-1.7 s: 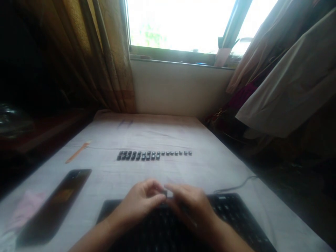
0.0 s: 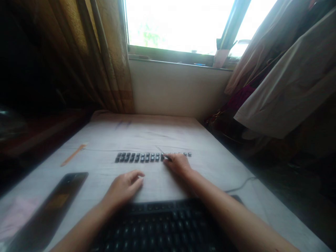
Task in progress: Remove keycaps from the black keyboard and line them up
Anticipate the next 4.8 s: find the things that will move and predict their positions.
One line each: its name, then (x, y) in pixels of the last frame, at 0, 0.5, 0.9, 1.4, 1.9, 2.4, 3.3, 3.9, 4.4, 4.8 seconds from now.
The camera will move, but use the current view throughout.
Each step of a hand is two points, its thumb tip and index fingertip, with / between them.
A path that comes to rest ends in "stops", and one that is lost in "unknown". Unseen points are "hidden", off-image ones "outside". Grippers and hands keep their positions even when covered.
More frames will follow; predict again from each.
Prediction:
wire keycap puller: (167, 157) (168, 157) (167, 158) (172, 155) (201, 163) (201, 167) (181, 197) (173, 208) (184, 202) (186, 197)
left hand: (142, 180)/(144, 177) (142, 179)/(144, 178) (142, 180)/(144, 178) (142, 180)/(144, 178) (142, 181)/(144, 180) (145, 183)/(145, 187) stops
right hand: (165, 160)/(163, 156) (166, 159)/(164, 157) (165, 159)/(163, 156) (166, 156)/(166, 158) (199, 152)/(192, 166) (193, 174)/(192, 174) (177, 206)/(174, 209) (171, 215)/(173, 219) (177, 207)/(176, 211) (180, 203)/(178, 208)

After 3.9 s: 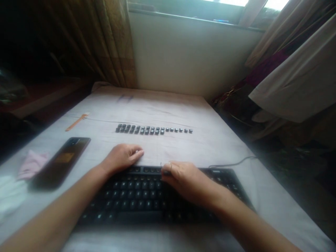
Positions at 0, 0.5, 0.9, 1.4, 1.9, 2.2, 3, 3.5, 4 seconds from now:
wire keycap puller: (166, 172) (176, 167) (179, 164) (185, 158) (188, 165) (185, 167) (184, 171) (180, 179) (175, 181)
black keycap: hidden hidden hidden (173, 169) (168, 171) (167, 170) (160, 166) (164, 168) (162, 169)
left hand: (142, 153)/(143, 155) (142, 153)/(143, 155) (142, 153)/(142, 154) (141, 153)/(141, 153) (165, 180)/(167, 176) (165, 176)/(169, 175) (161, 171)/(161, 169) (162, 173)/(163, 170) (163, 173)/(165, 172)
right hand: (163, 177)/(164, 180) (170, 171)/(168, 174) (172, 168)/(170, 172) (178, 159)/(175, 163) (179, 167)/(174, 167) (177, 170)/(172, 170) (180, 168)/(175, 172) (167, 171)/(165, 165) (166, 171)/(162, 165)

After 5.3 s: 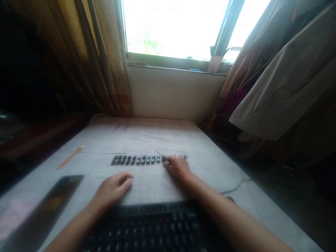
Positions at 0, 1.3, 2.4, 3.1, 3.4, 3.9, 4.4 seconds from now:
wire keycap puller: (167, 160) (166, 159) (167, 162) (198, 164) (196, 164) (184, 186) (179, 195)
right hand: (165, 163)/(164, 159) (165, 161)/(164, 160) (166, 163)/(162, 160) (199, 150)/(188, 168) (188, 166)/(187, 169) (178, 196)/(177, 199) (176, 205)/(172, 207)

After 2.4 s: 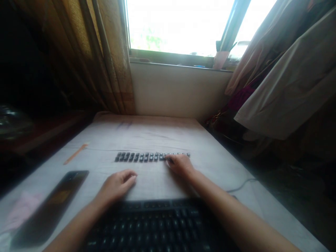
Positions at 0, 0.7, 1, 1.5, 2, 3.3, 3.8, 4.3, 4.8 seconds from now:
wire keycap puller: (170, 160) (202, 163) (200, 162) (187, 184) (182, 192) (187, 194) (191, 189) (189, 207) (183, 204)
black keycap: hidden hidden hidden hidden hidden hidden (179, 201) (171, 210) (169, 201)
left hand: (135, 178)/(136, 180) (135, 178)/(136, 179) (135, 179)/(136, 179) (135, 179)/(135, 179) (136, 180)/(135, 179) outside/(168, 196) (167, 233)/(170, 199) (170, 218)/(171, 216) (167, 205)/(167, 203)
right hand: (169, 161)/(165, 158) (203, 149)/(192, 166) (192, 165)/(191, 167) (181, 193)/(181, 196) (179, 202)/(176, 204) (180, 198)/(180, 205) (184, 193)/(180, 198) (181, 211)/(172, 208) (174, 209)/(171, 202)

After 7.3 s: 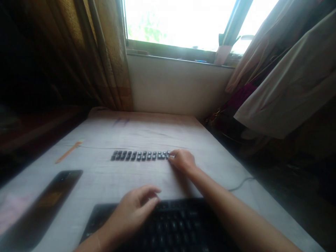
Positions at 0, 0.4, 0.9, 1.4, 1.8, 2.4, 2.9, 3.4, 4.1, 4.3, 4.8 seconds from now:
wire keycap puller: (176, 157) (180, 152) (204, 180) (198, 190) (204, 178) (196, 179) (199, 182) (200, 183) (206, 187) (204, 188) (192, 195)
left hand: (158, 199)/(161, 195) (158, 198)/(161, 194) (157, 198)/(159, 194) (119, 188)/(119, 182) (109, 188)/(112, 185) (112, 191)/(115, 187) (114, 189)/(116, 186) (113, 189)/(114, 185) (114, 190)/(113, 188) (113, 191)/(110, 190) (111, 191)/(109, 191)
right hand: (170, 158)/(169, 156) (174, 156)/(174, 155) (202, 171)/(197, 179) (199, 176)/(190, 184) (207, 167)/(199, 167) (199, 172)/(194, 170) (203, 171)/(194, 169) (202, 173)/(194, 170) (206, 185)/(203, 187) (203, 189)/(200, 190) (189, 199)/(186, 200)

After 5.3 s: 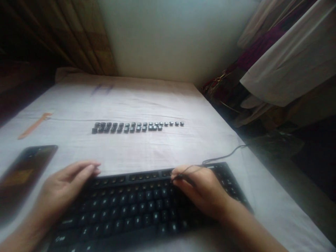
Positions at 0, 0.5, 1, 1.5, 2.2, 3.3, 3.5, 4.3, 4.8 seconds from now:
wire keycap puller: (185, 178) (185, 171) (192, 164) (189, 182) (187, 194) (173, 132) (171, 134) stops
black keycap: hidden hidden (176, 174) (167, 179) (165, 173) (165, 129) stops
left hand: (95, 166)/(96, 165) (101, 182)/(110, 178) (112, 183)/(115, 176) (167, 185)/(166, 184) (161, 174)/(165, 173) (149, 169)/(154, 153) stops
right hand: (177, 180)/(171, 176) (178, 175)/(177, 177) (182, 169)/(182, 170) (177, 184)/(173, 182) (165, 181)/(166, 173) (168, 130)/(165, 127) stops

